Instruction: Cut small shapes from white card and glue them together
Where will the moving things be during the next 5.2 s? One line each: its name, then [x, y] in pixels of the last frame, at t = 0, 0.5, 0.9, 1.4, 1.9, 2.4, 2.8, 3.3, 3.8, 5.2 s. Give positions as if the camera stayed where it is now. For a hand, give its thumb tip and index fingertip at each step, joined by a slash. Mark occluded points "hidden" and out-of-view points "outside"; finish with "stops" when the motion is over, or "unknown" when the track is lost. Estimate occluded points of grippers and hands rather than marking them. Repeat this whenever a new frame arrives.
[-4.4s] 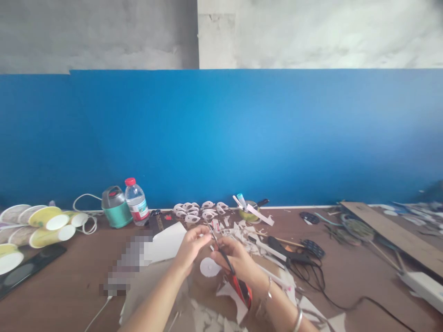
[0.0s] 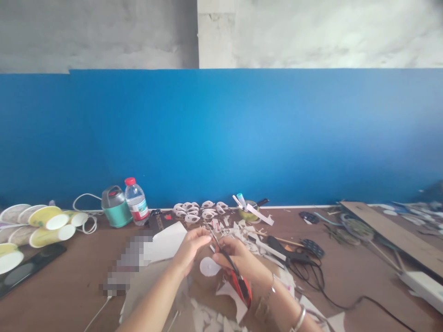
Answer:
dark-handled scissors: [223, 251] [223, 251] [223, 251] [223, 251] [224, 252] [225, 252] [229, 249] [228, 250] [232, 259] [235, 257]
small white card piece: [210, 235] [210, 235] [211, 236] [210, 236] [210, 237] [211, 237] [214, 239] [220, 241] [213, 260] [214, 260]
left hand: [213, 238]/[211, 239] [213, 238]/[210, 240] [213, 238]/[211, 240] [212, 237]/[211, 240] [212, 240]/[211, 242] [212, 240]/[212, 243] [215, 242]/[215, 245] [221, 242]/[222, 246] [216, 260]/[218, 265] [218, 259]/[217, 265]
right hand: [213, 257]/[217, 254] [213, 256]/[218, 255] [213, 257]/[218, 256] [214, 257]/[217, 256] [214, 259]/[219, 258] [215, 259]/[220, 259] [217, 246]/[217, 241] [225, 248]/[221, 244] [232, 262]/[226, 254] [224, 260]/[226, 253]

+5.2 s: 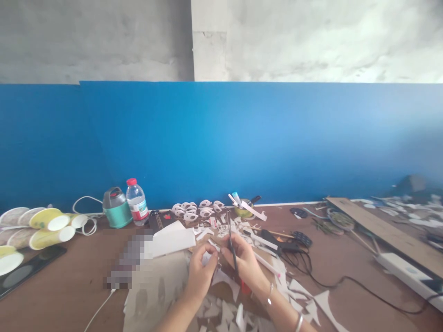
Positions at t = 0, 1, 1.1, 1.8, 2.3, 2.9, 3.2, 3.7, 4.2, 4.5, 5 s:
dark-handled scissors: [232, 247] [221, 260] stops
left hand: [216, 251]/[215, 257] [210, 247]/[210, 249] stops
right hand: [222, 250]/[223, 245] [211, 268]/[215, 266] [211, 269]/[215, 266] [211, 268]/[215, 267] [212, 269]/[214, 266] [211, 266]/[218, 269] stops

